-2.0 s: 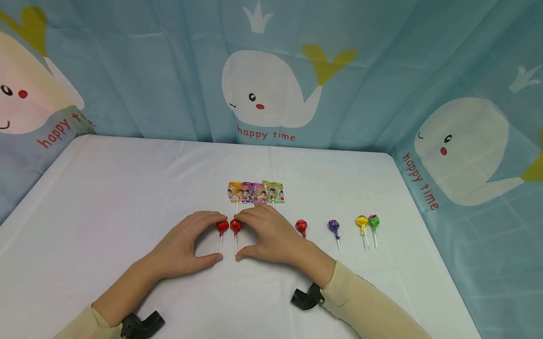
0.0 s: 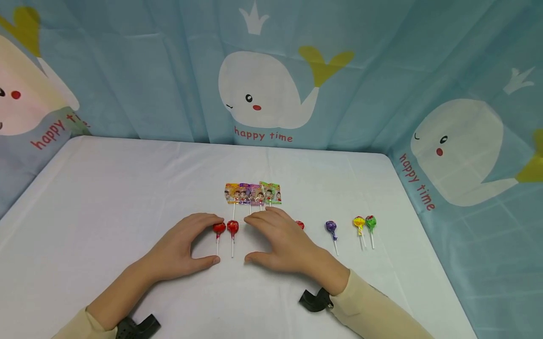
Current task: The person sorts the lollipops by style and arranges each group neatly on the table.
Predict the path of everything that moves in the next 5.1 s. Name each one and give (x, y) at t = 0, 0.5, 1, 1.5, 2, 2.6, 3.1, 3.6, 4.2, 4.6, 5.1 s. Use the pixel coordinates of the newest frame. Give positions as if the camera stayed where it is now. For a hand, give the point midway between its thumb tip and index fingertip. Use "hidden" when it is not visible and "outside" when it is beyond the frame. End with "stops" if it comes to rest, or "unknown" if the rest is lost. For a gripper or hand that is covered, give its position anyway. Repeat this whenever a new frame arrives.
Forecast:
right hand: (239, 241) (255, 237) (268, 235) (280, 236) (288, 237) (294, 240) stops

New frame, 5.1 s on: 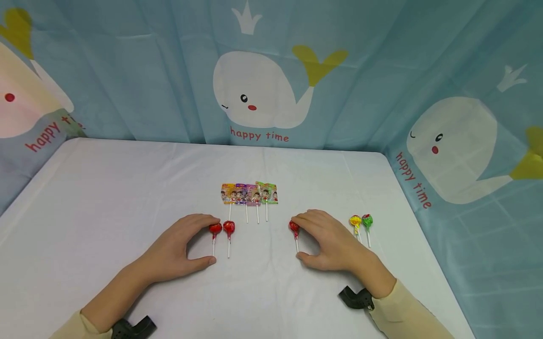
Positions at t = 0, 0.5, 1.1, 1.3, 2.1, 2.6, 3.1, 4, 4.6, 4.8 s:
red round lollipop: (294, 229) (295, 224) (289, 215) (285, 214) (259, 212) (247, 220) (241, 227) stops
right hand: (290, 240) (290, 234) (284, 226) (279, 224) (252, 223) (240, 232) (235, 238) stops

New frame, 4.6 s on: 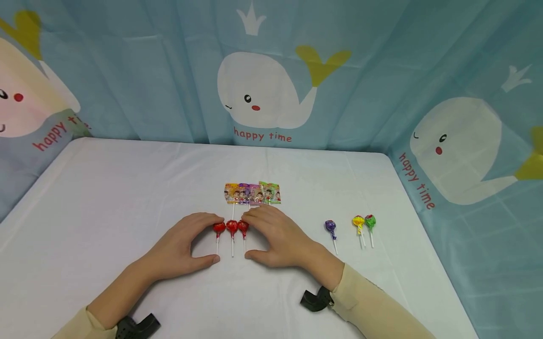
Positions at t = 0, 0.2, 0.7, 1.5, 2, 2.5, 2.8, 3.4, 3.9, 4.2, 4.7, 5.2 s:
right hand: (237, 238) (238, 239) (243, 239) (255, 235) (270, 234) (289, 231) (298, 230) (312, 232) (320, 235) (323, 236) (327, 239) (327, 239)

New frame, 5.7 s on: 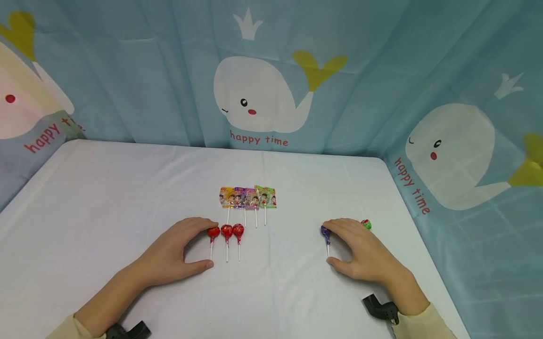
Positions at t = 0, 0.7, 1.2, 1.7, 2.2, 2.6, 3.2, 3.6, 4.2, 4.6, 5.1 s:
purple round lollipop: (326, 233) (325, 232) (324, 229) (321, 223) (318, 221) (313, 218) (307, 215) (297, 214) (284, 214) (278, 215) (272, 215)
right hand: (321, 244) (321, 243) (320, 239) (316, 233) (314, 231) (308, 229) (302, 226) (292, 226) (280, 226) (273, 226) (266, 228)

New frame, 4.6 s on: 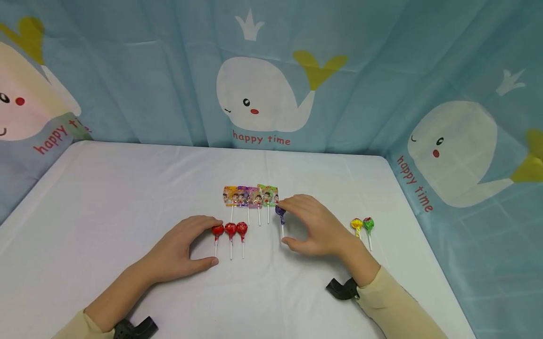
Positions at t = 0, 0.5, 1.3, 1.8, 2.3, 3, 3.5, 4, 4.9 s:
purple round lollipop: (281, 213) (275, 213) (256, 225) (253, 231) stops
right hand: (276, 224) (269, 226) (251, 237) (247, 241) (246, 241) (246, 242) (246, 242) (253, 240) (278, 230)

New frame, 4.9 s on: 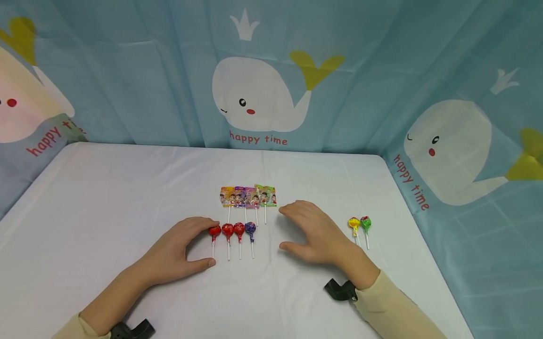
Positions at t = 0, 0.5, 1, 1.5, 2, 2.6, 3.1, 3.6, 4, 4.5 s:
right hand: (275, 230) (294, 228) (312, 228) (331, 228) (345, 228) (350, 233) (349, 234) (349, 234) stops

